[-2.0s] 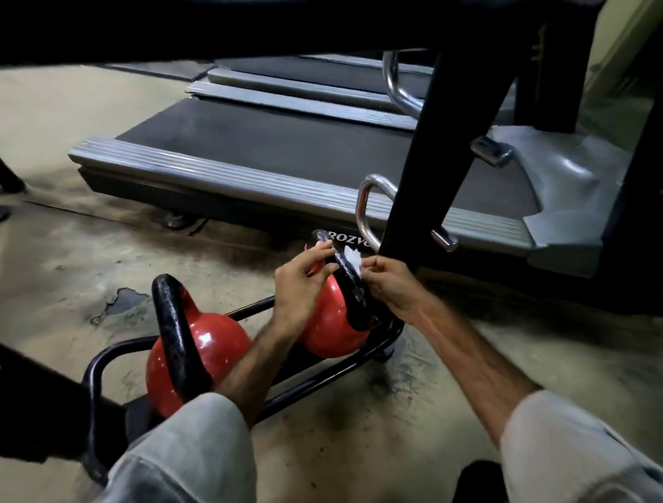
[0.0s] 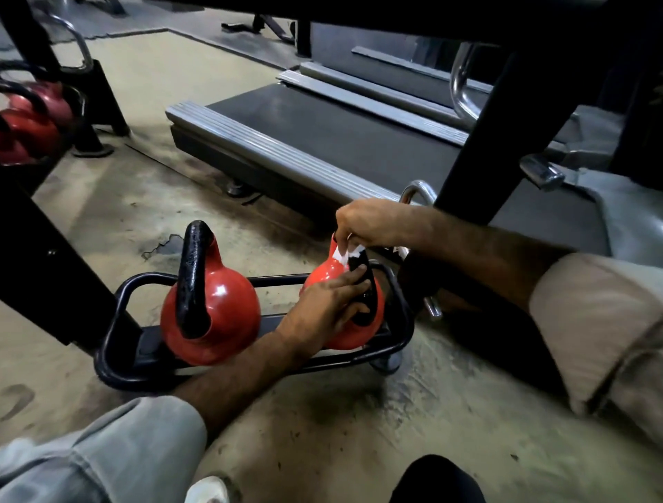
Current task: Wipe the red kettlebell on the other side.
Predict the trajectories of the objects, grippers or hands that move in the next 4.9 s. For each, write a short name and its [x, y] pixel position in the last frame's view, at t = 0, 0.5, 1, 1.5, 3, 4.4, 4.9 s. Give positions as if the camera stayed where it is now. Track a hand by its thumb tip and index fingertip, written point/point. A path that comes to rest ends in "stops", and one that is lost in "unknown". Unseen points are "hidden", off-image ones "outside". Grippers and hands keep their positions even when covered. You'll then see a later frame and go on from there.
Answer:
white wet wipe: [347, 254] [345, 256] [344, 258] [366, 239] [361, 228] hidden [351, 220]
left hand: [360, 305]/[369, 284] [360, 301]/[368, 281] [362, 302]/[370, 281] [363, 288]/[368, 282] [367, 294]/[369, 278] [366, 291]/[370, 274] [365, 287]/[369, 272]

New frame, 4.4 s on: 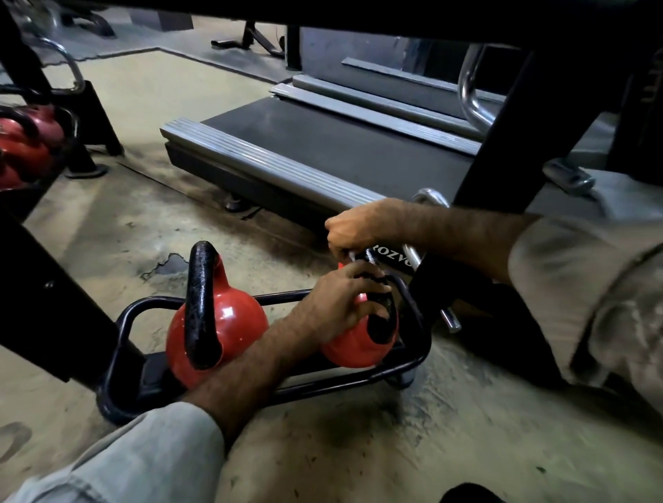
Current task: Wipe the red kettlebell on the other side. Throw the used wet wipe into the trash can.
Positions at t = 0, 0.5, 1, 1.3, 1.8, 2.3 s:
white wet wipe: hidden [361, 232] [394, 264] [555, 280] hidden hidden
left hand: [387, 308]/[388, 289] [385, 303]/[387, 286] [370, 291]/[383, 279] [429, 332]/[438, 311] unknown
right hand: [361, 252]/[363, 253] [361, 236]/[361, 240] [395, 267]/[393, 263] [565, 283]/[557, 269] unknown

